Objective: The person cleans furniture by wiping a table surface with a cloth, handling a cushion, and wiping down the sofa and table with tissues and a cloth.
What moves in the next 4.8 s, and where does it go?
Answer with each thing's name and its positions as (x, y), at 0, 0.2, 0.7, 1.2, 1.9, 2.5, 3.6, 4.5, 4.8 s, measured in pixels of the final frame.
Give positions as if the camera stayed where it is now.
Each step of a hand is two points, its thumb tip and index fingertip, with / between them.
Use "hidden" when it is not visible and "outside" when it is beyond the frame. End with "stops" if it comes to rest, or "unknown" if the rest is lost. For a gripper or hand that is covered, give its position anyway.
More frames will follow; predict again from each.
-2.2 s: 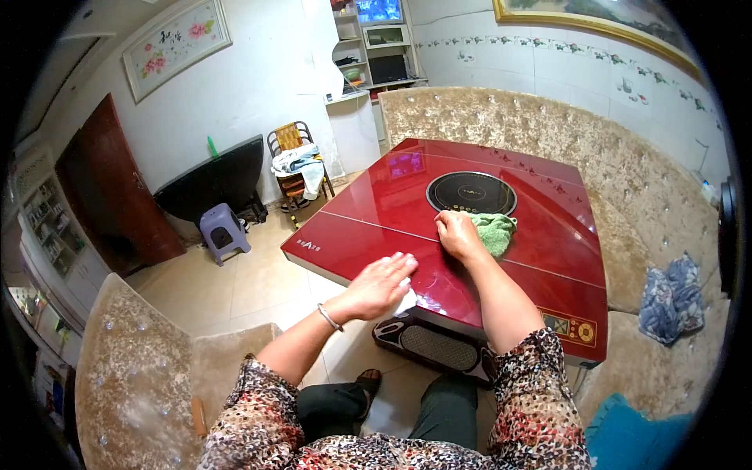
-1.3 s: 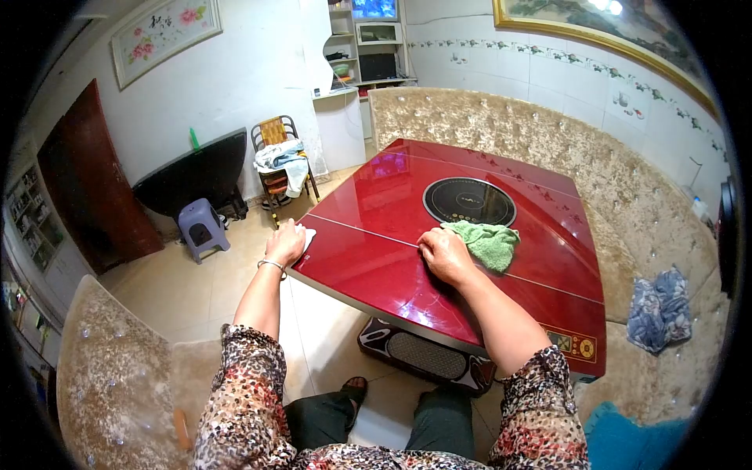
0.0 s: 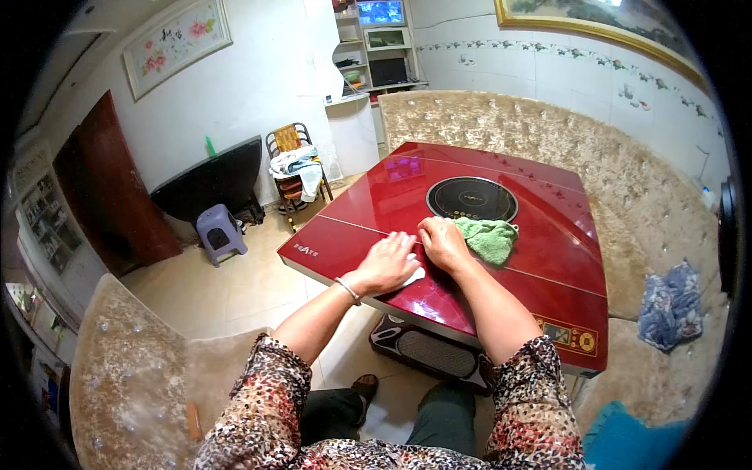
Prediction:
white tissue: (407, 275) (419, 283) (406, 281) (519, 309) (565, 294) (563, 294) (562, 292) (564, 283) (562, 280)
green cloth: (488, 239) (488, 239) (488, 239) (488, 239) (494, 241) (448, 254) (423, 252) stops
left hand: (415, 264)/(409, 236) (436, 271)/(431, 233) (378, 246)/(372, 232) (379, 249)/(371, 237) (494, 250)/(487, 212) (454, 275)/(461, 241) (488, 322)/(490, 317) (474, 334)/(476, 327) (478, 330)/(479, 322)
right hand: (422, 230)/(423, 230) (423, 222)/(424, 221) (383, 286)/(385, 257) (503, 308)/(508, 276) (560, 279)/(569, 263) (560, 278)/(569, 264) (562, 276)/(568, 264) (565, 268)/(569, 256) (567, 266)/(572, 261)

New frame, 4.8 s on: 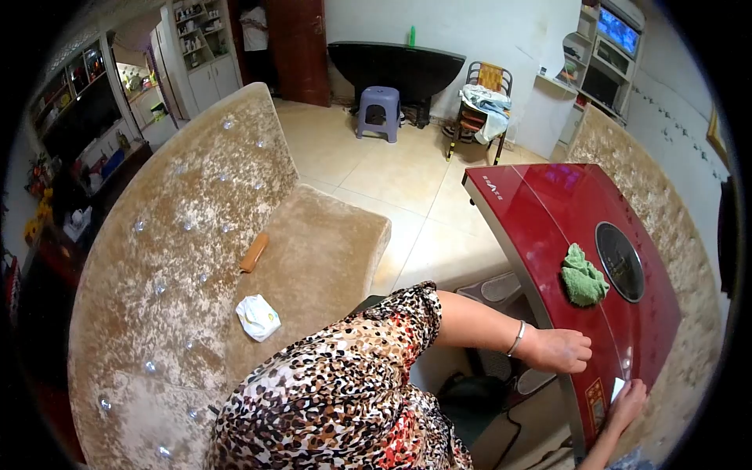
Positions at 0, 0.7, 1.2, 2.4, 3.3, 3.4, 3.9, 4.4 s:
white tissue: (618, 389) (569, 337) (602, 331) (613, 360) (625, 352) (628, 354) (625, 360) (623, 354)
green cloth: (583, 277) (583, 277) (583, 277) (564, 230) (625, 326) (623, 338) (571, 283) (536, 227)
left hand: (561, 370)/(568, 365) (586, 346)/(588, 348) (585, 358)/(595, 358) (557, 234)/(565, 227) (620, 331)/(626, 326) (614, 341)/(619, 340) (556, 286)/(567, 281) (525, 237)/(532, 227)
right hand: (631, 382)/(635, 383) (589, 324)/(581, 318) (620, 317)/(618, 305) (630, 351)/(629, 347) (641, 346)/(640, 341) (645, 349)/(644, 343) (643, 354)/(643, 349) (641, 347)/(641, 343)

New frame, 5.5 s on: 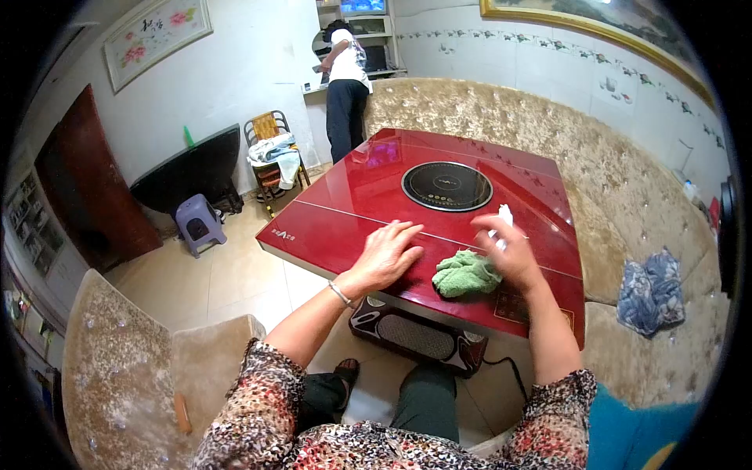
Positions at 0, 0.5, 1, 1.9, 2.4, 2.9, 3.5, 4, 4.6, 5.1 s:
green cloth: (465, 274) (476, 297) (553, 237) (565, 253) (547, 302) (438, 248) (424, 236) (425, 238) (398, 243) (385, 242)
left hand: (419, 252)/(420, 228) (405, 259)/(402, 240) (405, 260)/(402, 239) (402, 259)/(400, 241) (401, 260)/(398, 243) (397, 252)/(396, 233) (397, 253)/(397, 235) (402, 258)/(400, 240) (402, 249)/(387, 210) (425, 260)/(430, 246)
right hand: (477, 239)/(474, 225) (477, 302)/(473, 286) (551, 238)/(551, 230) (565, 257)/(567, 247) (543, 308)/(546, 295) (435, 252)/(434, 240) (408, 234)/(408, 224) (407, 236)/(410, 228) (394, 222)/(397, 206) (421, 199)/(423, 195)

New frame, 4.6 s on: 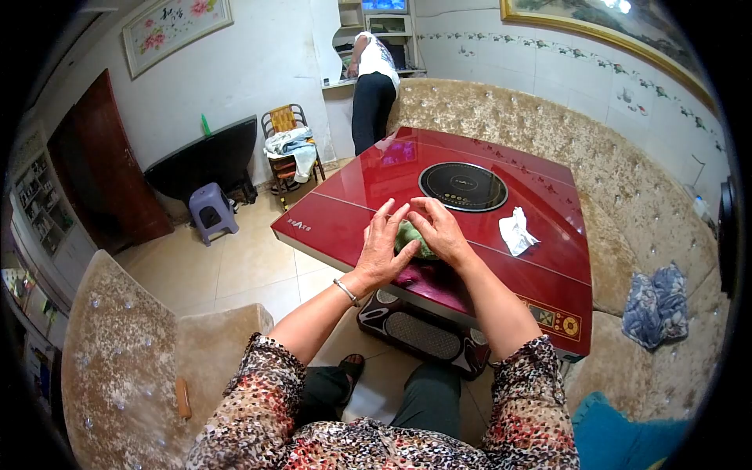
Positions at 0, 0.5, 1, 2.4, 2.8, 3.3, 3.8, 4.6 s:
green cloth: (414, 239) (401, 236) (409, 197) (344, 211) (361, 241) (384, 218) (399, 239) (421, 263)
left hand: (418, 245)/(405, 205) (439, 257)/(445, 243) (418, 205)/(419, 197) (351, 225)/(354, 218) (389, 253)/(399, 241) (420, 225)/(417, 217) (385, 228)/(381, 202) (357, 228)/(354, 222)
right hand: (411, 217)/(415, 202) (439, 196)/(440, 193) (388, 250)/(392, 247) (403, 240)/(406, 238) (402, 235)/(405, 234) (418, 217)/(419, 208) (402, 235)/(405, 213) (433, 272)/(433, 253)

